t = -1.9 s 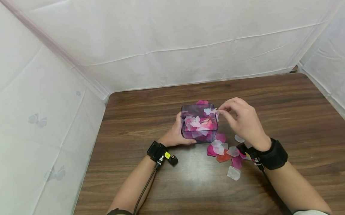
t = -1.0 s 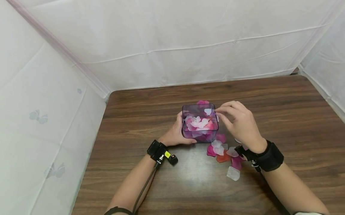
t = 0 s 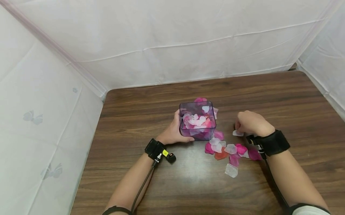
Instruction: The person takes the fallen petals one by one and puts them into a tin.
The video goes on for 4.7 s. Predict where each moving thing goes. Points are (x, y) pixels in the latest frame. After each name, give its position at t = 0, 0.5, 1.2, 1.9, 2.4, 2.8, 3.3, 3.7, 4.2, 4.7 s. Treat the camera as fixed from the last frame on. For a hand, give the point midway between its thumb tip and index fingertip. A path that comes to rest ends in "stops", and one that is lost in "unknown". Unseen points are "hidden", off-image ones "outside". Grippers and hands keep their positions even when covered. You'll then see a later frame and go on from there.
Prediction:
white petal: (238, 133) (226, 111) (203, 119) hidden hidden hidden hidden hidden hidden hidden
white petal: hidden hidden hidden hidden (216, 116) (217, 118) (217, 106) (209, 110) (200, 122) (199, 124)
right hand: (237, 132) (226, 110) (204, 120) (210, 112) (213, 112) (213, 118) (218, 107) (212, 112) (200, 122) (200, 121)

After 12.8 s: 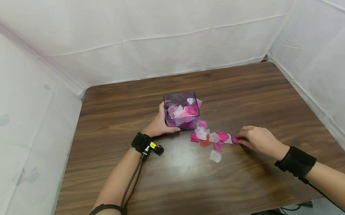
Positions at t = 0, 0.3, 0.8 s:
dark magenta petal: hidden (236, 135) (215, 107)

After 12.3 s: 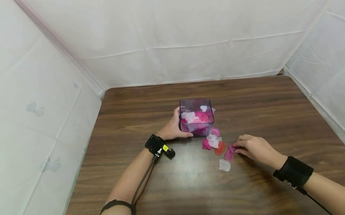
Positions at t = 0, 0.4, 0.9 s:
magenta petal: (232, 148) (234, 142) (223, 113)
right hand: (231, 151) (232, 143) (225, 116)

